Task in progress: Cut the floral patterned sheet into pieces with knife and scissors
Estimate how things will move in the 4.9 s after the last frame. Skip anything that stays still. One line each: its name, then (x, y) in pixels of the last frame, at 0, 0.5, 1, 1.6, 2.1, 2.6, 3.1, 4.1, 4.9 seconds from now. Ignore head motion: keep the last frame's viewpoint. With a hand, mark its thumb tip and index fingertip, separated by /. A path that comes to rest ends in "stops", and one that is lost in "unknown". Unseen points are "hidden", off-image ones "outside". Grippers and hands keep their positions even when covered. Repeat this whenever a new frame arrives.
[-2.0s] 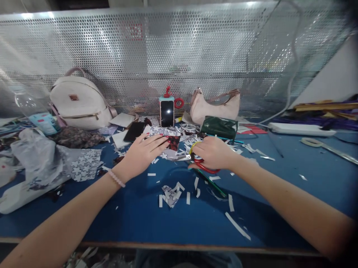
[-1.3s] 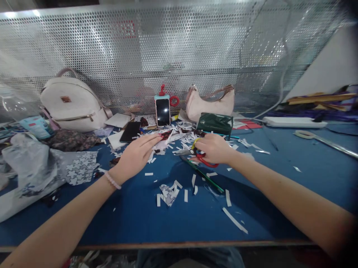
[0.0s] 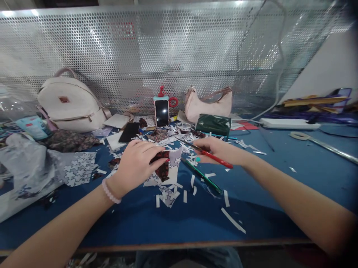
left hand: (167, 158)/(163, 152) (166, 159)/(164, 154) (166, 159)/(164, 155) (166, 159)/(166, 156) (167, 158)/(167, 156) (181, 150)/(181, 151) (183, 147)/(178, 153) (182, 147)/(176, 153) (186, 145)/(175, 152)
right hand: (191, 161)/(204, 156) (202, 163)/(213, 159) (202, 161)/(214, 157) (202, 157)/(211, 155) (205, 154)/(211, 154) (203, 155)/(210, 153) (200, 155)/(209, 153) (199, 155)/(207, 153) (195, 155)/(207, 152)

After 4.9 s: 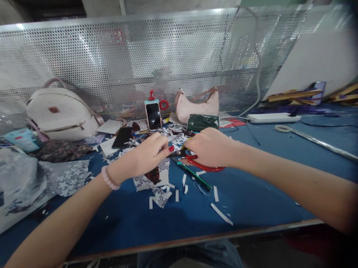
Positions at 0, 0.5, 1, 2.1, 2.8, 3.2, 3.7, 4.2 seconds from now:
scissors with red and yellow handles: (186, 154) (186, 154) (186, 153) (186, 153) (183, 152) (192, 148) stops
floral patterned sheet: (153, 173) (152, 174) (152, 173) (152, 175) (152, 174) (149, 168) (154, 165) (160, 182)
green-handled knife: (194, 175) (194, 175) (194, 175) (194, 175) (194, 175) (194, 175) (194, 175) (177, 151)
left hand: (172, 147)/(163, 154) (173, 151)/(164, 158) (172, 150)/(163, 157) (169, 149)/(163, 158) (168, 148)/(162, 156) (157, 134)/(163, 136) (146, 142)/(152, 142) (151, 187)/(153, 169)
right hand: (183, 156)/(195, 152) (183, 156)/(194, 150) (183, 155)/(196, 151) (183, 154)/(194, 149) (177, 155)/(191, 150) (186, 150)/(196, 148) (186, 158)/(190, 159) (183, 154)/(183, 158)

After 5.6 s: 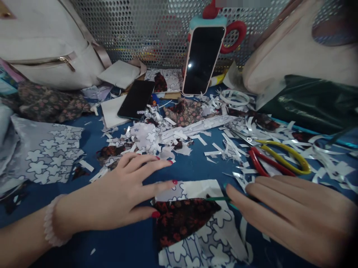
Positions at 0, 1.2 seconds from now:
left hand: (151, 199)/(173, 183) (154, 220)/(177, 183)

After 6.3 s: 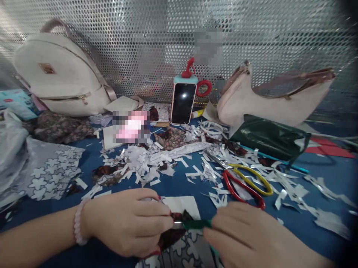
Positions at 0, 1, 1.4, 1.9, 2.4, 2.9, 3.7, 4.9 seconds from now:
floral patterned sheet: (173, 235) (167, 233) (166, 233) (166, 238) (164, 237) (166, 228) (168, 229) (167, 230)
green-handled knife: (200, 224) (193, 221) (192, 232) (194, 232) (192, 231) (194, 230) (197, 219) (201, 220)
left hand: (161, 243)/(156, 240) (140, 221)/(148, 227) (141, 218)/(152, 226) (133, 232)/(136, 239) (137, 225)/(152, 234) (141, 211)/(153, 213) (143, 213)/(159, 210) (142, 216)/(158, 213)
right hand: (214, 233)/(205, 239) (220, 223)/(198, 220) (218, 231)/(196, 227) (222, 235)/(197, 228) (220, 231)/(196, 228) (215, 231)/(198, 228) (207, 217)/(211, 227) (208, 219)/(221, 233)

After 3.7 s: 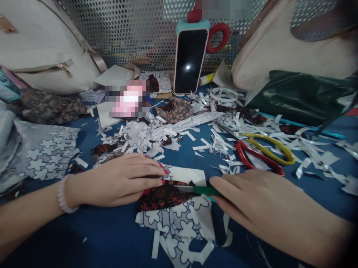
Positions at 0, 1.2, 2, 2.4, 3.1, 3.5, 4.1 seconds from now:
green-handled knife: (205, 191) (209, 192) (211, 198) (213, 194) (219, 197) (214, 194) (203, 200)
left hand: (146, 188)/(164, 184) (145, 190)/(163, 187) (146, 190)/(164, 186) (147, 192)/(163, 190) (147, 194)/(160, 187) (149, 200)/(157, 188) (150, 197)/(157, 186)
right hand: (217, 189)/(220, 197) (218, 190)/(231, 202) (214, 197)/(232, 206) (220, 195)/(237, 202) (226, 199)/(241, 202) (225, 198)/(237, 196) (207, 206)/(224, 205)

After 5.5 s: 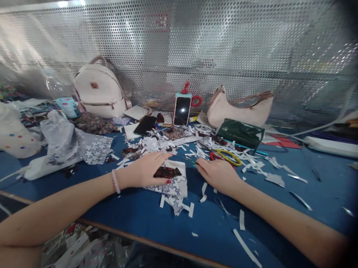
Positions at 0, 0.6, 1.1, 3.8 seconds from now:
green-handled knife: (195, 162) (194, 168) (192, 169) (190, 166)
left hand: (169, 182)/(173, 156) (167, 175)/(171, 161) (123, 132)/(122, 129) unknown

